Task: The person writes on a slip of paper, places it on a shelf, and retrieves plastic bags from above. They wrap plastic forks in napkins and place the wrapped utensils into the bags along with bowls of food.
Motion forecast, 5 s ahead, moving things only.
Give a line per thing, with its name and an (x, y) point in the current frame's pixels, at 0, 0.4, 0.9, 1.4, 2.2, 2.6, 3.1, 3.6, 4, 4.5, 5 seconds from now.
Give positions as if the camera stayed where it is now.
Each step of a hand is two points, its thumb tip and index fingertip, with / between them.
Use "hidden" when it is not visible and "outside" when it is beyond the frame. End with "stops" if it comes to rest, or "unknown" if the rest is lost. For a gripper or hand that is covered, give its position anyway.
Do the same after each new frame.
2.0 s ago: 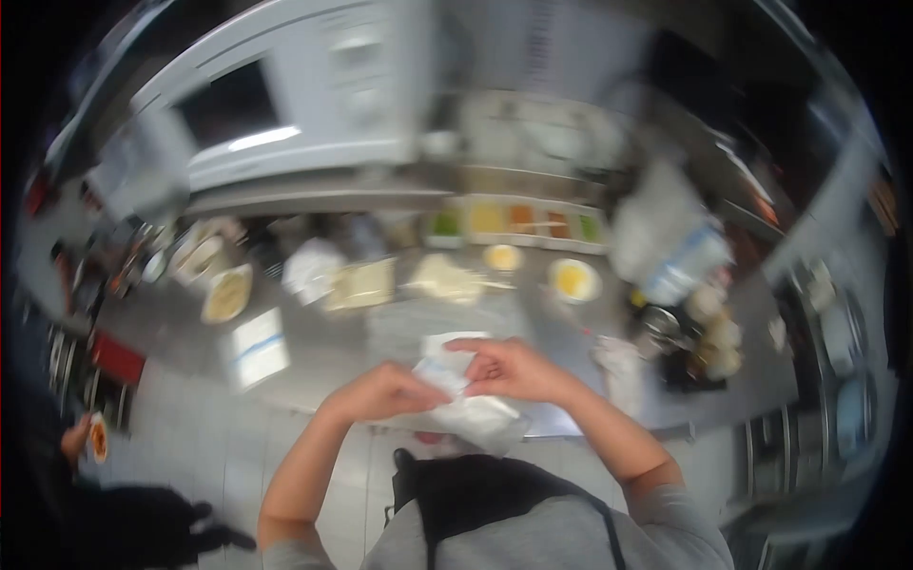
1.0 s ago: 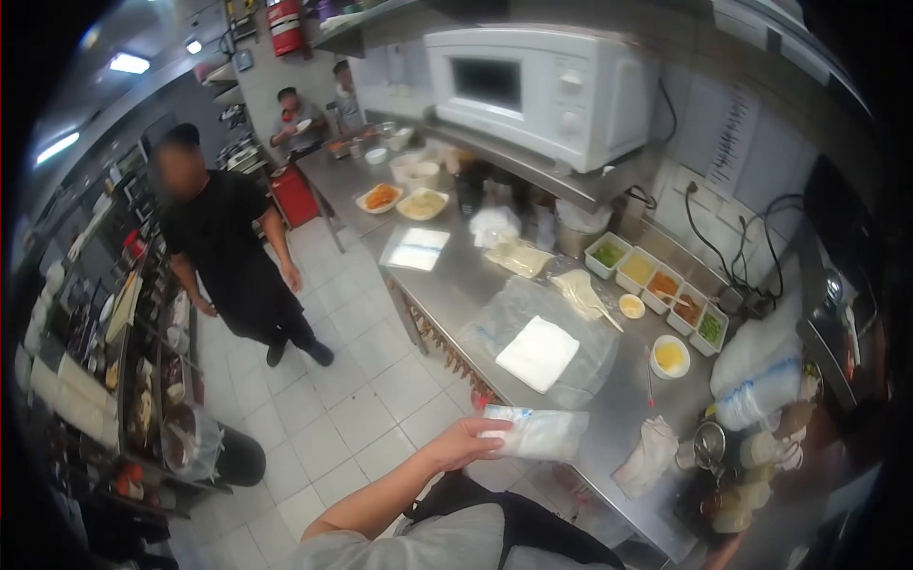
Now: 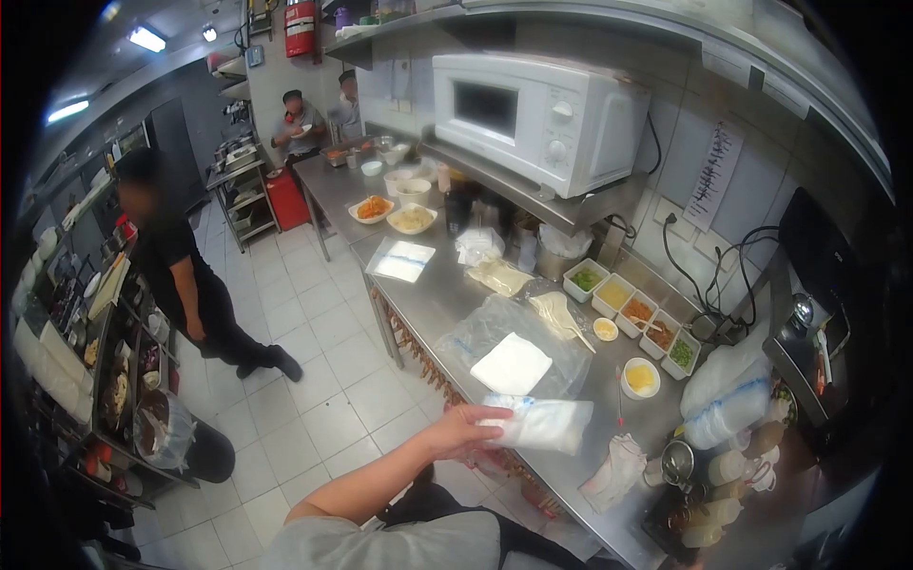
small plastic bag with napkin-wrapped cutlery: (538, 423) (503, 368) (397, 329) (351, 308) (397, 301) (422, 300) (433, 282) (436, 275) stops
square white bowl of orange stir-fry: (371, 209) (371, 209) (371, 209) (371, 209) (371, 209) (371, 209) (371, 209) (372, 220) (356, 217) (453, 283) (575, 326)
left hand: (498, 431)/(511, 415) (478, 387)/(484, 366) (367, 347)/(369, 327) (317, 331)/(314, 311) (387, 280)/(385, 280) (405, 272)/(402, 272) (365, 227)/(367, 229) (353, 221)/(354, 224) (336, 222)/(333, 226) (419, 275)/(420, 279) (545, 316)/(547, 315)
right hand: (709, 558)/(711, 554) (690, 524)/(707, 501) (391, 348)/(410, 348) (333, 317)/(340, 317) (404, 283)/(402, 279) (421, 274)/(419, 270) (435, 277)/(440, 281) (474, 309)/(482, 311) (590, 329)/(592, 332) (652, 323)/(652, 323) (648, 328)/(646, 328)

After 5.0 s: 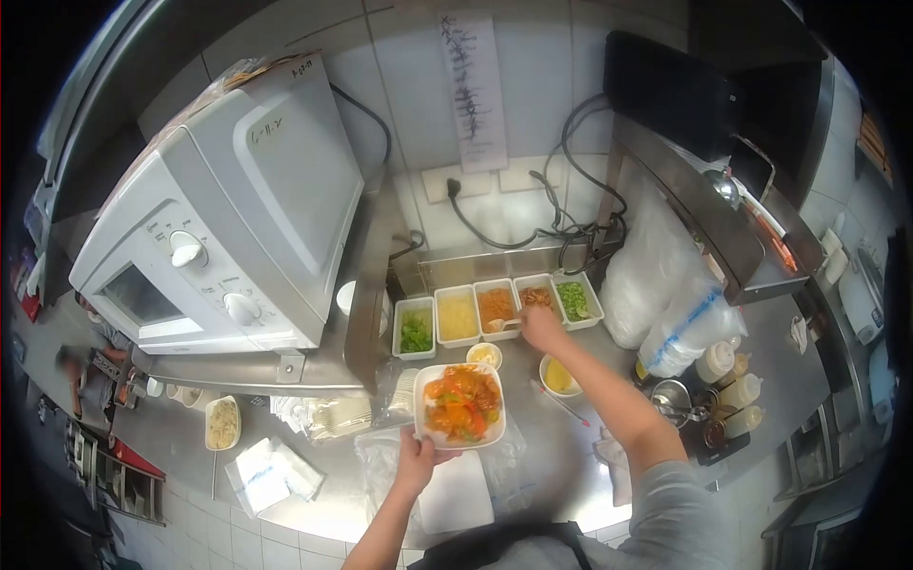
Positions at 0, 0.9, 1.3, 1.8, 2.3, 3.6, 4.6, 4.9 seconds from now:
square white bowl of orange stir-fry: (459, 405) (471, 384) (475, 382) (436, 443) (454, 510) (654, 482) (678, 480) (711, 494)
cream plastic garnish spoon: (504, 323) (499, 350) (501, 345) hidden hidden hidden hidden hidden
metal spoon: hidden hidden hidden hidden (678, 431) (733, 477) (733, 437) hidden
left hand: (426, 435)/(425, 427) (444, 410)/(441, 400) (444, 413)/(440, 401) (407, 485)/(392, 461) (426, 555)/(417, 528) (645, 525)/(638, 501) (664, 532)/(659, 503) (702, 522)/(702, 493)
right hand: (526, 322)/(523, 322) (526, 356)/(517, 350) (535, 347)/(528, 339) (540, 332)/(541, 314) (658, 458)/(659, 451) (759, 473)/(760, 467) (756, 458)/(754, 440) (766, 467)/(732, 479)

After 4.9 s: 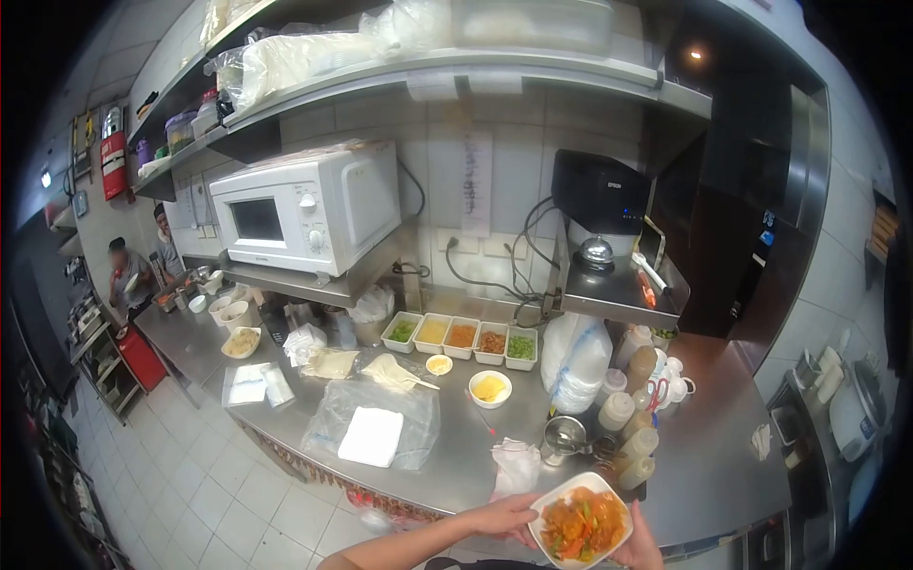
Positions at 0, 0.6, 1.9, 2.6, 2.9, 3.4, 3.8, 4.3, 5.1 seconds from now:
square white bowl of orange stir-fry: (581, 523) (698, 511) hidden (718, 450) stops
white wiping cloth: (515, 467) (515, 467) (515, 467) (515, 467) (533, 468) (628, 526) (643, 515) stops
left hand: (539, 511)/(553, 493) (495, 521)/(500, 532) outside outside outside outside (417, 547)/(412, 549) (418, 515)/(412, 515) outside
right hand: (636, 501)/(598, 505) (723, 525)/(711, 513) (589, 251)/(595, 230) (549, 377)/(548, 352) (517, 497)/(523, 474) (626, 527)/(626, 513) (668, 477)/(669, 466) (660, 394)/(657, 391) (669, 394)/(675, 388)

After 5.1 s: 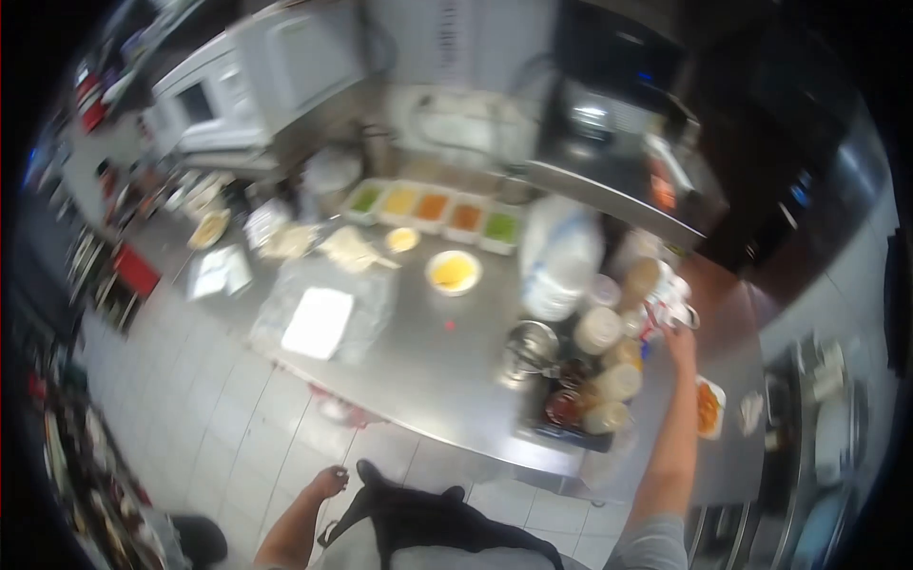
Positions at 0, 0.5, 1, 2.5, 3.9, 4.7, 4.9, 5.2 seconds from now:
left hand: (347, 477)/(346, 474) (338, 493)/(340, 494) (270, 391)/(278, 393) (298, 433)/(298, 413) (383, 471)/(373, 467) (231, 336)/(237, 342) (218, 282)/(217, 285) (237, 272)/(235, 282)
right hand: (667, 325)/(676, 319) (477, 379)/(477, 375) (343, 386)/(342, 376) (308, 424)/(319, 417) (776, 420)/(776, 403) (348, 319)/(360, 333) (355, 299)/(362, 321) (363, 297)/(372, 314)

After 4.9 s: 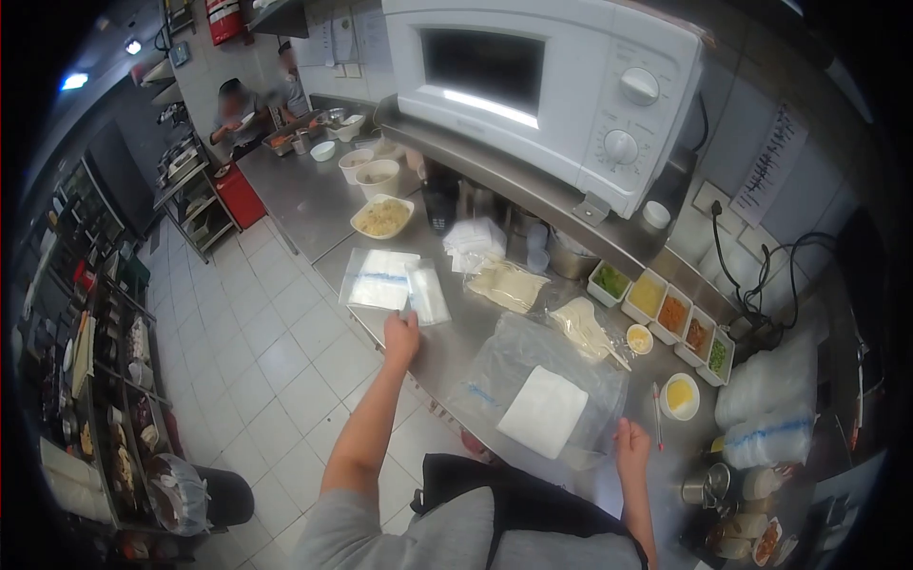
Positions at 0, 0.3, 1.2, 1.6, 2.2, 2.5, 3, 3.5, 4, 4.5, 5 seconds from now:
small plastic bag with napkin-wrapped cutlery: (428, 295) (429, 288) (444, 281) stops
square white bowl of noodles: (382, 218) (382, 218) (382, 218) (382, 218) (382, 218) (381, 216) (354, 209) (343, 204) stops
cream plastic fork: (619, 358) (619, 358) (619, 358) hidden hidden hidden hidden hidden hidden (610, 363) (635, 381)
left hand: (408, 309)/(401, 308) (430, 300)/(419, 306) (441, 259)/(419, 228) (453, 207)/(429, 184) (441, 213)/(422, 195) (392, 234)/(382, 234) (352, 215)/(354, 211) (379, 227)/(372, 220) (496, 228)/(497, 225) (479, 261)/(474, 262) (531, 297)/(538, 296)
right hand: (622, 421)/(618, 443) (628, 419)/(625, 435) (546, 395)/(547, 404) (549, 392)/(550, 397) (546, 380)/(547, 386) (539, 385)/(542, 389) (551, 382)/(552, 393) (529, 363)/(533, 372) (542, 385)/(545, 394) (615, 368)/(613, 358) (635, 398)/(639, 393)

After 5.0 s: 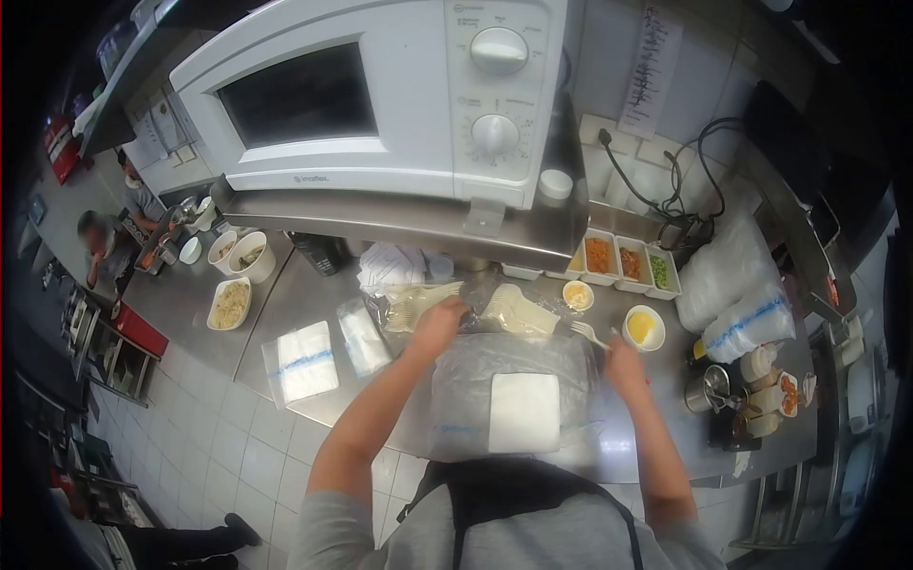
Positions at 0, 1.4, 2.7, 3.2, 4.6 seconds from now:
cream plastic fork: (592, 336) (556, 360) (512, 388) (521, 408) (523, 407)
cream plastic spoon: hidden (532, 367) (529, 385) (519, 411) (523, 409)
left hand: (454, 314)/(460, 309) (527, 411)/(522, 404) (497, 378)/(507, 365) (505, 380)/(511, 374) (523, 441)/(519, 433)
right hand: (603, 356)/(603, 349) (546, 382)/(534, 383) (536, 400)/(529, 400) (527, 413)/(521, 409) (528, 421)/(526, 406)

